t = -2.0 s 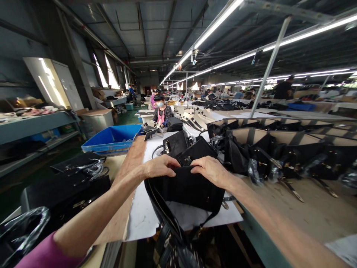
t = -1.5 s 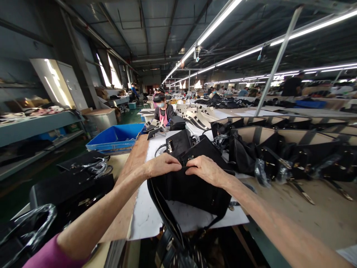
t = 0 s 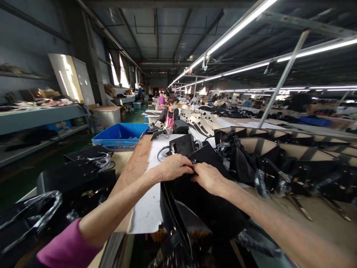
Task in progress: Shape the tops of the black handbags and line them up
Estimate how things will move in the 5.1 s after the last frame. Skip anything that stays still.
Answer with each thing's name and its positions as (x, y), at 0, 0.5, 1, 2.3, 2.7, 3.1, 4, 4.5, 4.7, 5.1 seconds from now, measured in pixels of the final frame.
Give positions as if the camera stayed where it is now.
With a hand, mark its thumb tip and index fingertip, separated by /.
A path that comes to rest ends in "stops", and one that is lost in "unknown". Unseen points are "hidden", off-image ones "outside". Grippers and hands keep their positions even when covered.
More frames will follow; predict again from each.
black handbag with plastic-wrapped handles: (198, 212) (205, 218) (200, 214) (184, 216) (189, 213) (190, 213) (186, 209) (188, 203) (188, 203) (190, 209)
left hand: (193, 173)/(194, 170) (169, 237)/(161, 199) (152, 196)/(161, 187) (155, 201)/(157, 192) (156, 198)/(161, 195) (158, 199)/(162, 198) (165, 190)/(164, 201) (171, 182)/(171, 187) (179, 175)/(182, 174) (184, 177)/(191, 176)
right hand: (193, 180)/(194, 176) (200, 182)/(204, 185) (216, 186)/(212, 178) (180, 179)/(183, 188) (182, 176)/(186, 182) (182, 174)/(187, 179) (181, 172)/(186, 177) (181, 170)/(185, 174) (186, 176)/(181, 168) (205, 195)/(203, 189)

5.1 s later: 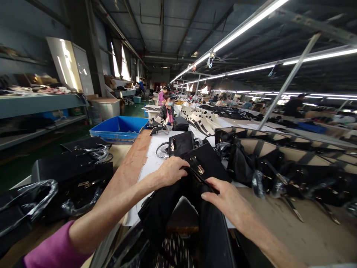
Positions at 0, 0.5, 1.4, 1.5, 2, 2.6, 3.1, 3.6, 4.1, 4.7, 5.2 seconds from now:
black handbag with plastic-wrapped handles: (190, 205) (197, 206) (193, 206) (193, 206) (192, 206) (195, 214) (200, 220) (188, 210) (181, 208) (174, 208) (152, 228)
left hand: (185, 173)/(192, 172) (183, 174)/(188, 177) (183, 170)/(184, 176) (183, 170)/(184, 176) (186, 174)/(186, 174) (187, 172)/(186, 175) (173, 217)/(162, 195) (156, 180)/(155, 184) (168, 177)/(171, 171) (168, 174)/(166, 178) (131, 228)/(126, 223)
right hand: (206, 192)/(203, 186) (210, 176)/(208, 182) (194, 173)/(198, 178) (193, 173)/(198, 177) (193, 173)/(194, 177) (201, 177)/(207, 183) (199, 176)/(205, 183) (202, 183)/(207, 192) (190, 180)/(193, 190) (192, 182)/(196, 190) unknown

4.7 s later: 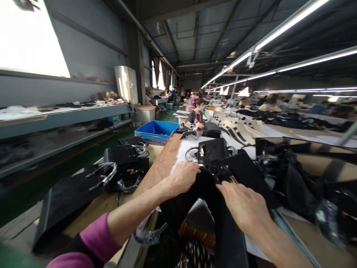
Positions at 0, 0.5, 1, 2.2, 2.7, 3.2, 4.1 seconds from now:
black handbag with plastic-wrapped handles: (204, 205) (187, 204) (120, 221) (89, 226) (153, 186) stops
black handbag with gold clasp and wrapped handles: (244, 175) (244, 175) (244, 175) (244, 175) (244, 175) (241, 180) (258, 200)
left hand: (199, 173)/(197, 177) (168, 206)/(163, 203) (102, 170)/(101, 178) (105, 239)/(108, 235) unknown

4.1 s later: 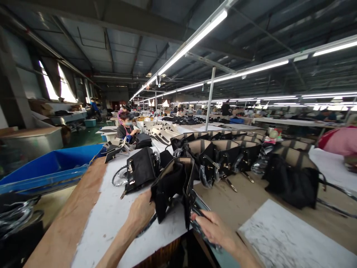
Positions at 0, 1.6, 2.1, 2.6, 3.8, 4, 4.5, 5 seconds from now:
black handbag with gold clasp and wrapped handles: (173, 190) (172, 222) (170, 218) (177, 223) (172, 217) (171, 216) (168, 215) (167, 215)
left hand: (152, 202)/(156, 195) (143, 264)/(142, 228) outside/(138, 230) unknown
right hand: (197, 215)/(194, 222) (166, 238)/(157, 223) unknown

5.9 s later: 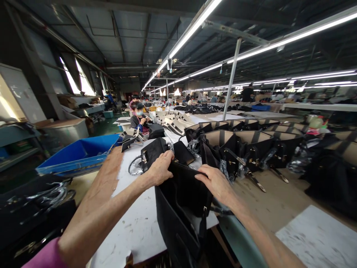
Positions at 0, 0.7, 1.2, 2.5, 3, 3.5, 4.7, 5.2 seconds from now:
black handbag with gold clasp and wrapped handles: (182, 208) (184, 206) (185, 207) (180, 192) (186, 206) (197, 222) (175, 219) (178, 216)
left hand: (169, 173)/(174, 161) (167, 172)/(175, 169) (172, 174)/(178, 173) unknown
right hand: (198, 174)/(198, 178) (205, 175)/(207, 180) (200, 170)/(203, 175) (189, 175)/(185, 172) (215, 181)/(219, 186) (200, 186)/(202, 184) (204, 184)/(210, 187) (205, 187)/(214, 190)

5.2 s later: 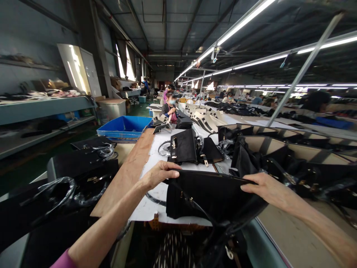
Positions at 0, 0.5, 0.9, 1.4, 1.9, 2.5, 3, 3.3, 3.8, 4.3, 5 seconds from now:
black handbag with gold clasp and wrapped handles: (211, 201) (212, 201) (214, 200) (213, 199) (206, 197) (204, 192) (203, 189) (200, 189) (199, 188) (195, 192) (221, 184)
left hand: (180, 175)/(183, 171) (180, 171)/(192, 170) (192, 172)/(201, 170) (211, 173)/(215, 173) (218, 169)/(216, 171) (218, 167)/(217, 171) (188, 166)/(188, 170) (183, 167)/(185, 172) (170, 170)/(173, 174) (164, 175)/(169, 173) (152, 184)/(155, 180)
right hand: (242, 187)/(253, 193) (244, 189)/(256, 197) (247, 191)/(256, 198) (247, 191)/(257, 198) (230, 176)/(227, 176) (224, 166)/(220, 171) (220, 164)/(222, 171) (210, 162)/(212, 167) (209, 162)/(212, 169) (200, 167)/(198, 166) (238, 164)/(235, 163)

